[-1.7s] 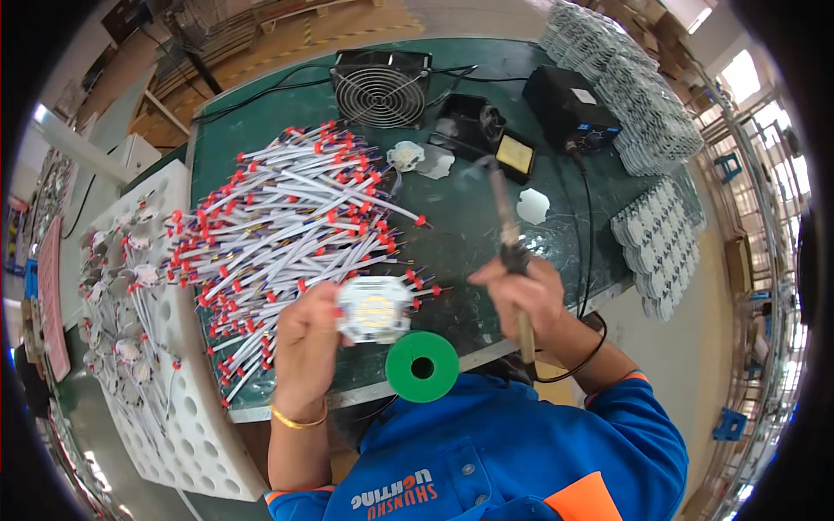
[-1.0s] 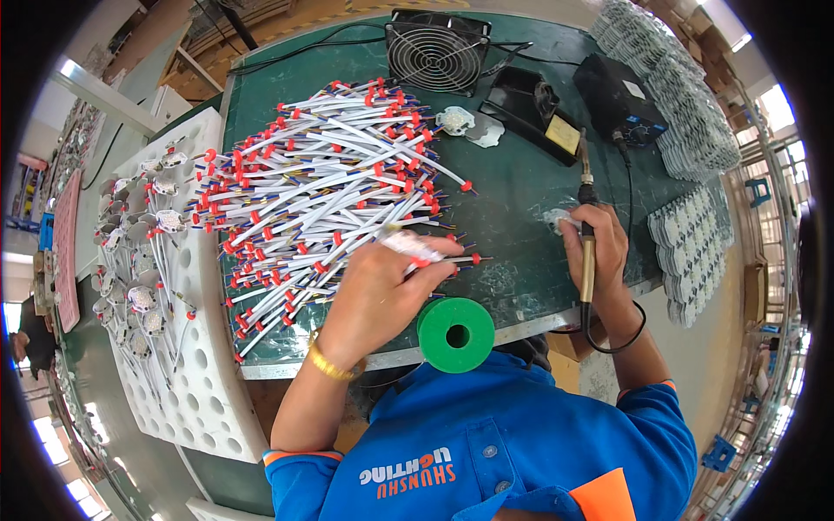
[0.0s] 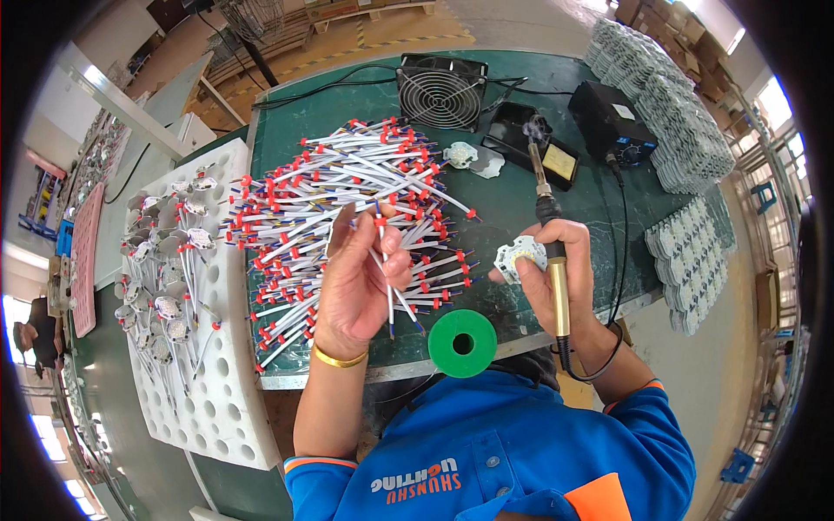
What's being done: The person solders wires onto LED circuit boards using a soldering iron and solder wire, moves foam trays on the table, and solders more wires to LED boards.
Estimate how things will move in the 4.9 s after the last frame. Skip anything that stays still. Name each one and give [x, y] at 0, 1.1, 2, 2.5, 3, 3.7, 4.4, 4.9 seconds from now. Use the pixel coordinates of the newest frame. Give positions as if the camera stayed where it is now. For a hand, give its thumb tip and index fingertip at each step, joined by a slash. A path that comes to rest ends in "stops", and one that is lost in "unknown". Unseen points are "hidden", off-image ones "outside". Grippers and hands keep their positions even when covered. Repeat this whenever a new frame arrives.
soldering iron: [549, 211] [522, 197] [509, 225] [512, 198] [492, 206] [510, 231] [540, 370] [527, 369]
white LED board with attached wire: [341, 229] [406, 280] [409, 277] [404, 289] [409, 306] [399, 327] [411, 351] [410, 350]
white LED board: [520, 258] [480, 230] [463, 253] [475, 239] [460, 248] [448, 274] [457, 294] [454, 295]
white wire with red grommet: [390, 284] [448, 275] [446, 283] [457, 280] hidden hidden hidden hidden
left hand: [359, 217]/[385, 207] [447, 272]/[456, 267] [450, 280]/[441, 259] [451, 277]/[445, 262] [449, 288]/[441, 268] [442, 308]/[433, 286] [452, 325]/[444, 302] [450, 326]/[442, 303]
right hand: [518, 264]/[538, 234] [485, 249]/[511, 220] [472, 267]/[498, 250] [482, 247]/[509, 221] [467, 261]/[487, 237] [473, 293]/[494, 261] [543, 388]/[536, 387] [532, 383]/[517, 390]

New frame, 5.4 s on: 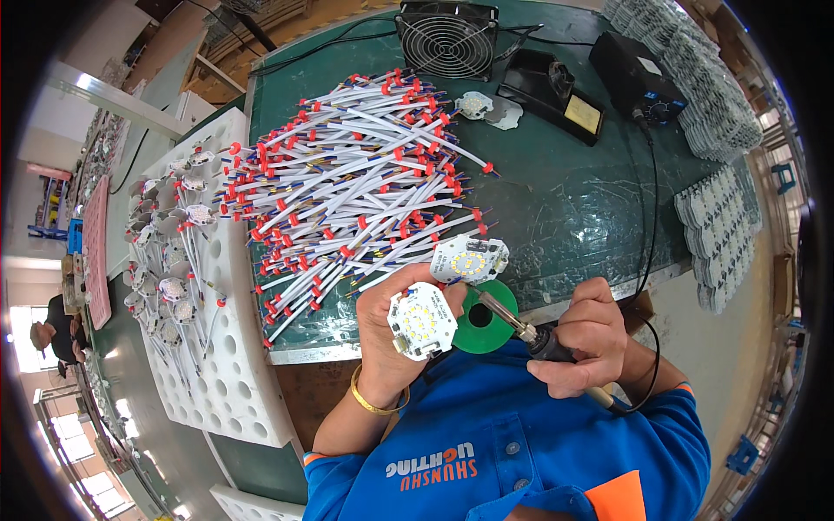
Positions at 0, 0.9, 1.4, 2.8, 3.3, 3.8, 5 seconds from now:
soldering iron: [546, 344] [548, 335] [571, 307] [527, 244] [559, 266] [566, 352] [571, 335]
white LED board with attached wire: [420, 319] [417, 312] [409, 295] [429, 291] [424, 309] [432, 323] [420, 301]
white LED board: [468, 259] [466, 253] [463, 242] [494, 263] [495, 281] stops
right hand: [545, 363]/[531, 369] [552, 351]/[539, 356] [571, 322]/[562, 326] [493, 276]/[524, 274] [520, 309]/[541, 297] [563, 368]/[558, 376] [578, 346]/[566, 356]

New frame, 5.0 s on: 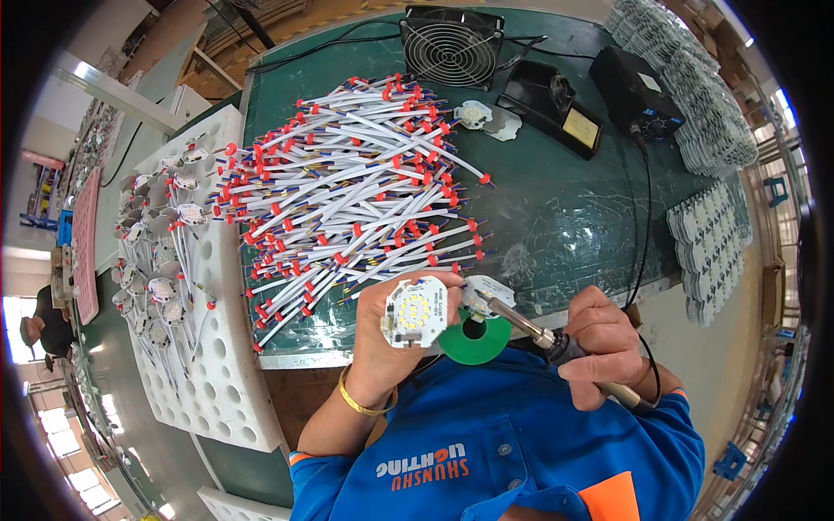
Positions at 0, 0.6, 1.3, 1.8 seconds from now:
soldering iron: [563, 348] [546, 335] [517, 250] [507, 233]
white LED board with attached wire: [414, 311] [414, 313] [401, 283] [408, 290]
left hand: [459, 302]/[460, 283] [463, 309]/[457, 282] [447, 276]/[455, 264] [454, 284]/[455, 272]
right hand: [570, 358]/[558, 368] [557, 347]/[550, 349] [512, 297]/[520, 278] [504, 275]/[517, 264]

